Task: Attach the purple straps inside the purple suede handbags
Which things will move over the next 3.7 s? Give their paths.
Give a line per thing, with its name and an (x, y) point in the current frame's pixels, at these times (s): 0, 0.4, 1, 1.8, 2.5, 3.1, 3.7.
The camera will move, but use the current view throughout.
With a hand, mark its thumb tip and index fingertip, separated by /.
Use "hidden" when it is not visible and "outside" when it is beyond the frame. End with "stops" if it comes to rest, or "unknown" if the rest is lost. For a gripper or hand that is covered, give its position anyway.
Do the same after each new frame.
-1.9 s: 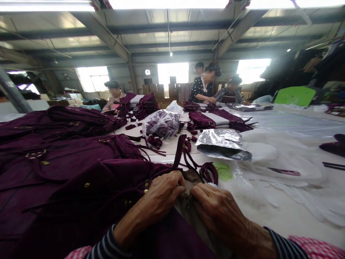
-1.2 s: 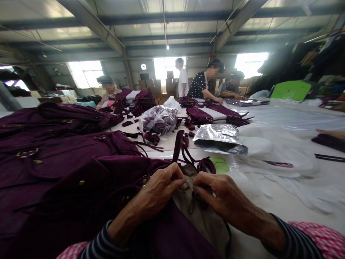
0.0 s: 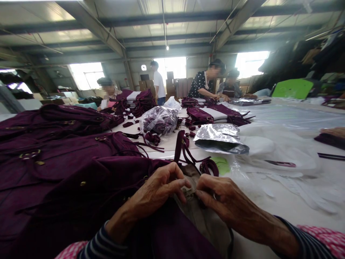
left hand: (189, 180)/(187, 183) (188, 177)/(186, 182) (195, 190)/(190, 193) (189, 188)/(190, 188) (189, 197)/(193, 183) (191, 196)/(192, 187) (189, 197)/(190, 190)
right hand: (197, 191)/(203, 201) (199, 188)/(202, 197) (192, 190)/(198, 194) (191, 191)/(193, 192) (190, 196)/(192, 199) (190, 195)/(191, 199) (187, 193)/(192, 198)

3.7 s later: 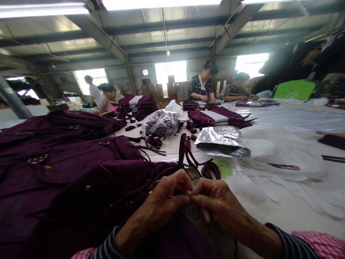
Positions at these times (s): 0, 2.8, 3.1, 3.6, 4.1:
purple suede handbag: (127, 212) (153, 196) (167, 187) (171, 193) (183, 215)
left hand: (191, 201)/(192, 194) (199, 203)/(203, 187) (185, 144)/(181, 150) (178, 148)/(175, 153) (175, 150)/(171, 149)
right hand: (190, 197)/(194, 202) (217, 190)/(220, 194) (193, 149)/(187, 147) (190, 153)/(188, 155) (255, 213)/(256, 222)

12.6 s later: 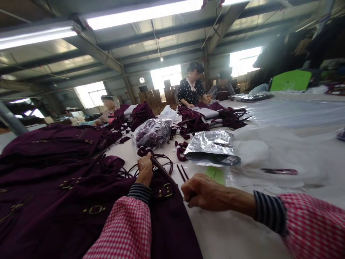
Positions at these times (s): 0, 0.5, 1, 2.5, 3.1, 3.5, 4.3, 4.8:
purple suede handbag: (124, 219) (116, 223) outside outside outside outside (82, 246) outside
left hand: (150, 151)/(150, 154) (158, 149)/(155, 146) outside (131, 245)/(131, 255) (134, 239)/(139, 247) (142, 237)/(149, 239) (142, 243)/(147, 245) outside

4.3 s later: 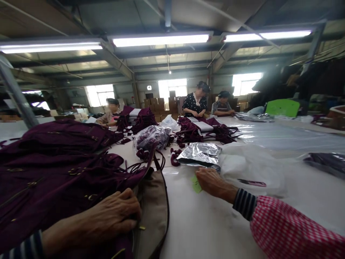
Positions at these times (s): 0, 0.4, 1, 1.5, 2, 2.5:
purple suede handbag: (92, 212) (79, 221) (72, 234) (67, 239) (63, 231) (56, 239)
small green tag: (197, 184) (198, 181) (195, 183) (180, 192) hidden hidden
left hand: (133, 220)/(137, 223) (111, 241)/(127, 232) (109, 230)/(139, 220) (129, 221)/(132, 227) (128, 226)/(127, 229) (127, 227)/(123, 230)
right hand: (198, 177)/(199, 183) (203, 176)/(202, 179) (195, 179)/(197, 183) (173, 193)/(174, 200) (142, 215)/(145, 218) (142, 221)/(143, 219)

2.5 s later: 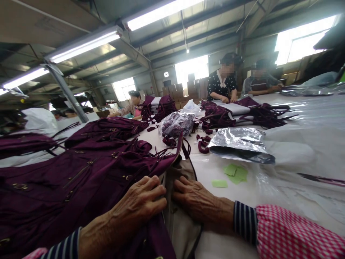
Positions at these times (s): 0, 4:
purple suede handbag: (111, 209) (136, 197)
left hand: (164, 209)/(162, 210) (170, 178)/(170, 179)
right hand: (177, 204)/(177, 203) (266, 252)/(261, 258)

